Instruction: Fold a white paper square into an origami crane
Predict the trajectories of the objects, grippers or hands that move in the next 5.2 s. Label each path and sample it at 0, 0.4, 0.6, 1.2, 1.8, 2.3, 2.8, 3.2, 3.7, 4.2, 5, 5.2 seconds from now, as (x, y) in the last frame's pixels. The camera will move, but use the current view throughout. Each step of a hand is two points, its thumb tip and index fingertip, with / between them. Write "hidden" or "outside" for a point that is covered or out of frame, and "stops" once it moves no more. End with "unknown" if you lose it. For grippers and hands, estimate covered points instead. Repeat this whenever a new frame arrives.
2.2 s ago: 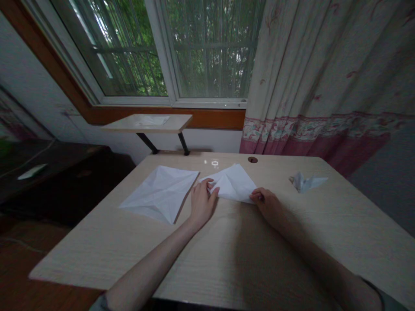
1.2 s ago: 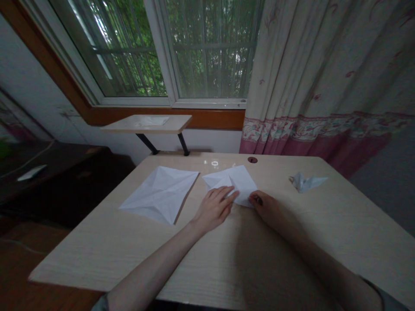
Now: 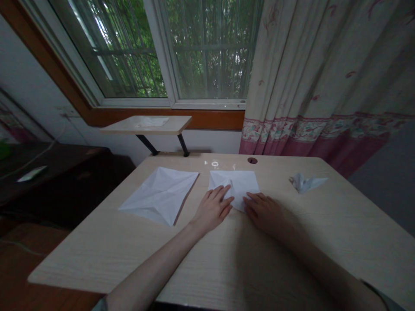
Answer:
white paper square being folded: (239, 187) (242, 192) (244, 195) (246, 198) (246, 201) (247, 204) (247, 205) stops
left hand: (230, 207)/(234, 199) (230, 207)/(235, 200) (231, 207)/(234, 201) (234, 216)/(238, 204) (232, 209)/(236, 201) (232, 208)/(233, 202) (232, 211)/(230, 203) (234, 218)/(229, 205) (237, 226)/(233, 207) (242, 239)/(236, 199) (248, 252)/(238, 197) (248, 254)/(238, 196)
right hand: (249, 208)/(244, 201) (248, 211)/(241, 206) (247, 212)/(240, 209) (247, 210)/(245, 213) (247, 207)/(245, 209) (246, 207)/(236, 198) (247, 207)/(236, 195) stops

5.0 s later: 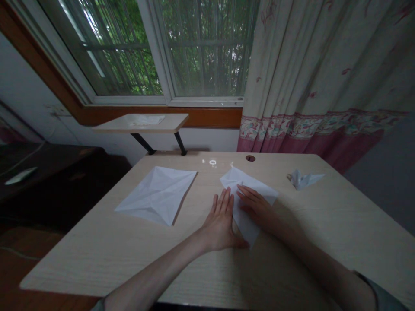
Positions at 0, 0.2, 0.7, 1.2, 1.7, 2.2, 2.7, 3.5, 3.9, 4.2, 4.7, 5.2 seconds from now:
white paper square being folded: (246, 206) (245, 206) (245, 204) (242, 204) (243, 203) (240, 201) (238, 201) (240, 200) (241, 201) (241, 204) stops
left hand: (247, 249)/(237, 195) (248, 251)/(237, 194) (239, 225)/(234, 193) (236, 212)/(232, 194) (236, 211)/(244, 200) (233, 206)/(227, 208) (235, 216)/(227, 205) (237, 219)/(231, 193) (237, 219)/(229, 192) (229, 200)/(223, 186) (217, 191)/(216, 179) (217, 191)/(216, 179)
right hand: (246, 204)/(236, 192) (246, 204)/(236, 192) (246, 204)/(236, 193) (252, 200)/(242, 193) (251, 198)/(242, 192) (248, 198)/(244, 189) (248, 194)/(257, 180) (266, 184)/(262, 183) (261, 186)/(259, 187) (262, 197)/(255, 192) (281, 193)/(263, 177) (275, 187)/(256, 180)

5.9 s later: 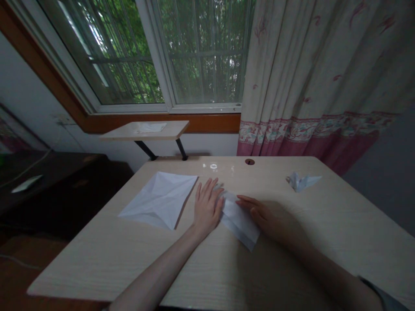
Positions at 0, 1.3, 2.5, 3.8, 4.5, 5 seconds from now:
white paper square being folded: (235, 218) (229, 212) (233, 201) (237, 212) (236, 205) (235, 209)
left hand: (221, 198)/(224, 190) (229, 207)/(230, 194) (231, 213)/(229, 198) (216, 196)/(220, 191) (223, 200)/(225, 189) (223, 203)/(228, 194)
right hand: (249, 210)/(238, 204) (237, 235)/(233, 210) (243, 219)/(237, 202) (261, 193)/(265, 182) (256, 193)/(256, 186) (259, 195)/(257, 198)

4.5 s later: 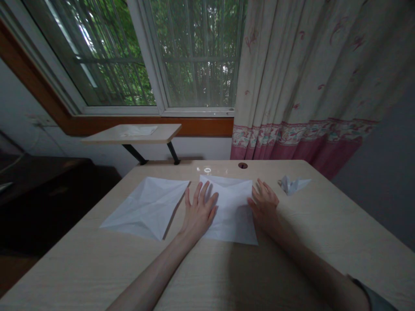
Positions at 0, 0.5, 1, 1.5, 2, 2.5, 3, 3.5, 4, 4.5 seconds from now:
white paper square being folded: (229, 210) (228, 214) (228, 213) (227, 214) (231, 213) (231, 216) (232, 216) (234, 221) (230, 224) (224, 223)
left hand: (216, 205)/(218, 194) (217, 209)/(221, 199) (217, 210)/(220, 199) (217, 209)/(220, 199) (225, 218)/(223, 202) (230, 241)/(223, 203) (230, 241)/(222, 202) (234, 239)/(224, 209) (233, 225)/(227, 199) (227, 213)/(222, 194)
right hand: (250, 197)/(249, 190) (253, 199)/(251, 202) (252, 203)/(252, 207) (253, 204)/(252, 208) (252, 198)/(250, 201) (249, 200)/(246, 202) (251, 204)/(252, 206) (249, 202)/(251, 207) (247, 208)/(244, 210) (244, 214)/(239, 213)

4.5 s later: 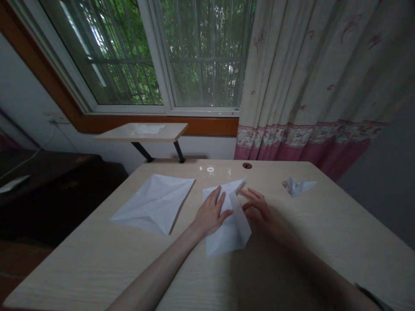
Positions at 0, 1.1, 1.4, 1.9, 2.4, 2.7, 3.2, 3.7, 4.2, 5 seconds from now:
white paper square being folded: (228, 222) (220, 219) (218, 219) (220, 218) (221, 217) (221, 213) (225, 202) (237, 196) (239, 198) (237, 205)
left hand: (230, 212)/(226, 194) (198, 189)/(204, 181) (197, 189)/(201, 182) (210, 198)/(215, 189) (212, 200)/(216, 194) (213, 199)/(217, 196) (218, 199)/(220, 197) (221, 202)/(213, 198) (214, 199)/(215, 197) (220, 203)/(218, 200)
right hand: (248, 213)/(243, 212) (235, 239)/(227, 212) (233, 248)/(223, 220) (233, 256)/(223, 221) (233, 248)/(223, 228) (237, 232)/(227, 226) (250, 211)/(242, 209) (262, 194)/(259, 201) (263, 195)/(259, 200) (256, 206)/(253, 203)

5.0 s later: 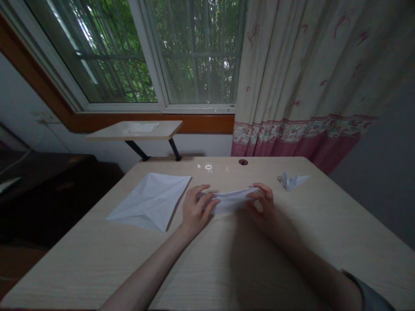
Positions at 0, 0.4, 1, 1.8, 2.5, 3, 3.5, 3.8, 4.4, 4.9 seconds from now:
left hand: (216, 199)/(213, 196) (215, 201)/(216, 202) (218, 203)/(224, 193) (208, 205)/(216, 186) (207, 199)/(209, 186) (205, 204)/(210, 184) (211, 199)/(210, 184) (213, 198)/(216, 183) (221, 207)/(219, 186) (219, 207)/(228, 203)
right hand: (251, 201)/(248, 197) (250, 201)/(246, 201) (248, 203)/(243, 201) (252, 202)/(246, 186) (251, 199)/(249, 186) (250, 199)/(247, 189) (251, 197)/(249, 191) (248, 202)/(243, 194) stops

